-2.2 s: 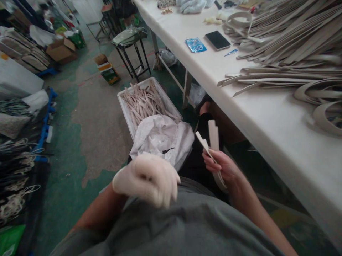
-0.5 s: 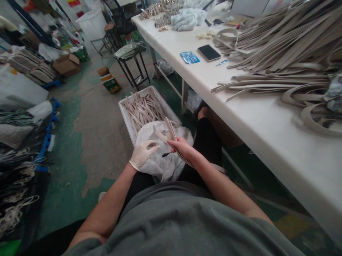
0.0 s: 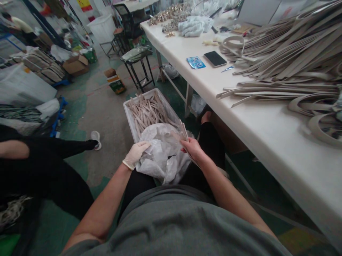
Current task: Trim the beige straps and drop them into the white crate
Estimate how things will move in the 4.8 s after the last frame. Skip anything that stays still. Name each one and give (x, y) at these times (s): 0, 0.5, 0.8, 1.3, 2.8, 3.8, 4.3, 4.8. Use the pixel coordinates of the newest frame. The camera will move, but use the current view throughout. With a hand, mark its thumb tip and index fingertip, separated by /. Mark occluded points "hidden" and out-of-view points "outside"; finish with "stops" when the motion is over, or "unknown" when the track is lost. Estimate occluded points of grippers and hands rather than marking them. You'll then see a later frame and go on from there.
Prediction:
bundle of beige straps: (185, 136) (175, 136) (169, 131) (170, 130) (170, 145) (154, 169) (152, 167) (154, 163)
beige strap: hidden hidden hidden hidden (159, 147) (131, 175) (131, 169) (137, 163)
clear plastic sleeve: hidden hidden hidden hidden (151, 141) (97, 175) (107, 169) (120, 165)
left hand: (153, 144)/(152, 148) (161, 150)/(160, 154) (157, 145)/(158, 143) (164, 157)/(167, 156) (152, 143)/(154, 144) (126, 172)/(127, 170) (140, 169)/(141, 170) (143, 164)/(143, 165)
right hand: (177, 141)/(180, 141) (166, 140)/(167, 141) (163, 139)/(166, 140) (163, 135)/(165, 137) (165, 152)/(167, 156) (149, 176)/(155, 178) (151, 172)/(157, 176) (153, 167)/(156, 172)

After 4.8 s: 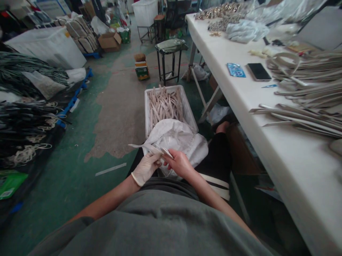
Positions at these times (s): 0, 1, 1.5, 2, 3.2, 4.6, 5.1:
bundle of beige straps: (168, 154) (176, 154) (187, 161) (205, 146) (204, 151) (228, 149) (249, 141)
beige strap: (152, 149) (159, 153) (148, 171) (172, 161) (158, 155) (184, 166) (177, 129)
clear plastic sleeve: (138, 146) (151, 147) (148, 171) (172, 161) (158, 155) (184, 166) (177, 129)
left hand: (159, 152)/(157, 153) (172, 161)/(171, 160) (142, 136)/(144, 136) unknown
right hand: (166, 158)/(168, 163) (167, 154)/(167, 157) (179, 165)/(179, 166) (200, 141)/(194, 134) (194, 149)/(193, 156) (219, 148)/(216, 153) (240, 133)/(236, 139)

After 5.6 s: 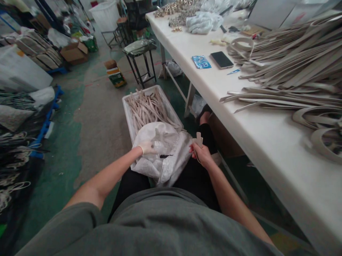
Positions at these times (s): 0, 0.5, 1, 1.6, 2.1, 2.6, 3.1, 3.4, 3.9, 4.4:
bundle of beige straps: (199, 143) (179, 152) (179, 139) (176, 129) (177, 120) (179, 134) (173, 159) (167, 159) (161, 158) (147, 156)
clear plastic sleeve: hidden (157, 153) (168, 145) (164, 144) (165, 149) (119, 126) (117, 137) (151, 150) (151, 152) (120, 150)
left hand: (160, 146)/(154, 148) (154, 155)/(156, 153) (151, 149)/(149, 149) (159, 153)/(164, 151) (159, 169)/(163, 167) (87, 109)/(95, 111) (145, 145)/(146, 150) (146, 146)/(148, 149) (157, 155)/(156, 157) (133, 155)/(136, 156)
right hand: (191, 141)/(190, 147) (172, 155)/(169, 160) (170, 143)/(168, 148) (169, 131)/(169, 136) (169, 122)/(169, 127) (173, 138)/(169, 141) (167, 163)/(164, 149) (162, 163)/(160, 148) (160, 161)/(157, 145) (148, 162)/(143, 149)

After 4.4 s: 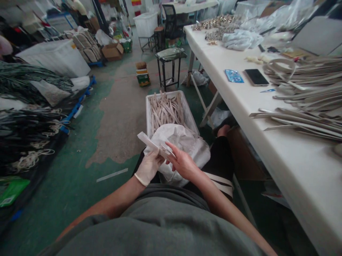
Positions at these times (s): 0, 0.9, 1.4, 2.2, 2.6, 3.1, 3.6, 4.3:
bundle of beige straps: (169, 151) (173, 160) (174, 161) (180, 165) (192, 187) (210, 152) (209, 155) (202, 156)
beige strap: (155, 146) (157, 159) (161, 158) (165, 162) (155, 169) (167, 163) (163, 173) hidden
clear plastic sleeve: (146, 139) (146, 155) (152, 155) (155, 159) (155, 169) (167, 163) (163, 173) hidden
left hand: (157, 147)/(158, 149) (153, 157)/(157, 158) (161, 156)/(165, 158) (170, 165)/(174, 165) (131, 139)/(131, 135) (167, 167)/(169, 164) (158, 171)/(163, 166) (186, 170)/(192, 159)
right hand: (170, 156)/(166, 144) (171, 165)/(165, 155) (174, 164)/(169, 154) (178, 168)/(175, 171) (187, 189)/(185, 194) (201, 155)/(193, 144) (202, 157)/(194, 150) (189, 162)/(188, 164)

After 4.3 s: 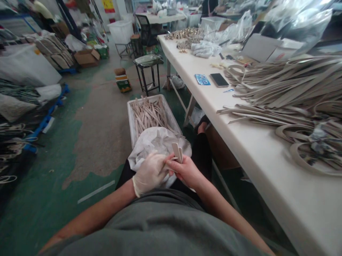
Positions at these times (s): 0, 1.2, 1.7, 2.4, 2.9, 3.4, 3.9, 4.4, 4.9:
bundle of beige straps: (178, 154) (208, 135) (197, 159) (185, 146) (176, 130) (174, 123) (164, 151) (162, 155) (172, 168)
clear plastic sleeve: hidden hidden hidden (160, 140) (168, 141) (165, 147) (149, 149) (152, 150) (145, 149)
left hand: (167, 169)/(172, 158) (150, 87)/(144, 85) unknown
right hand: (166, 161)/(167, 163) (198, 134)/(197, 134) (189, 156)/(186, 156) (178, 145)/(173, 152) (168, 132)/(169, 134) (165, 126)/(166, 128) (157, 161)/(158, 161) (152, 162)/(154, 161) (166, 168)/(168, 175)

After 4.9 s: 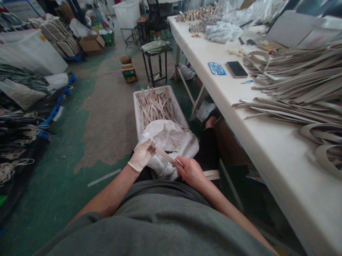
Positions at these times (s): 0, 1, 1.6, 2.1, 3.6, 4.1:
bundle of beige straps: (179, 163) (202, 173) (197, 173) (201, 175) (185, 174) (192, 139)
beige strap: (165, 156) (140, 160) (131, 159) (142, 158) (149, 171) (159, 173)
clear plastic sleeve: (152, 142) (121, 150) (99, 150) (126, 158) (149, 171) (159, 173)
left hand: (153, 139)/(150, 143) (135, 155)/(134, 158) (135, 158)/(133, 161) (149, 159)/(147, 163) (129, 147)/(137, 145) (161, 156)/(164, 155)
right hand: (173, 162)/(175, 169) (151, 163)/(145, 155) (151, 165)/(145, 157) (157, 164)/(152, 156) (172, 180)/(172, 185) (183, 139)/(179, 143)

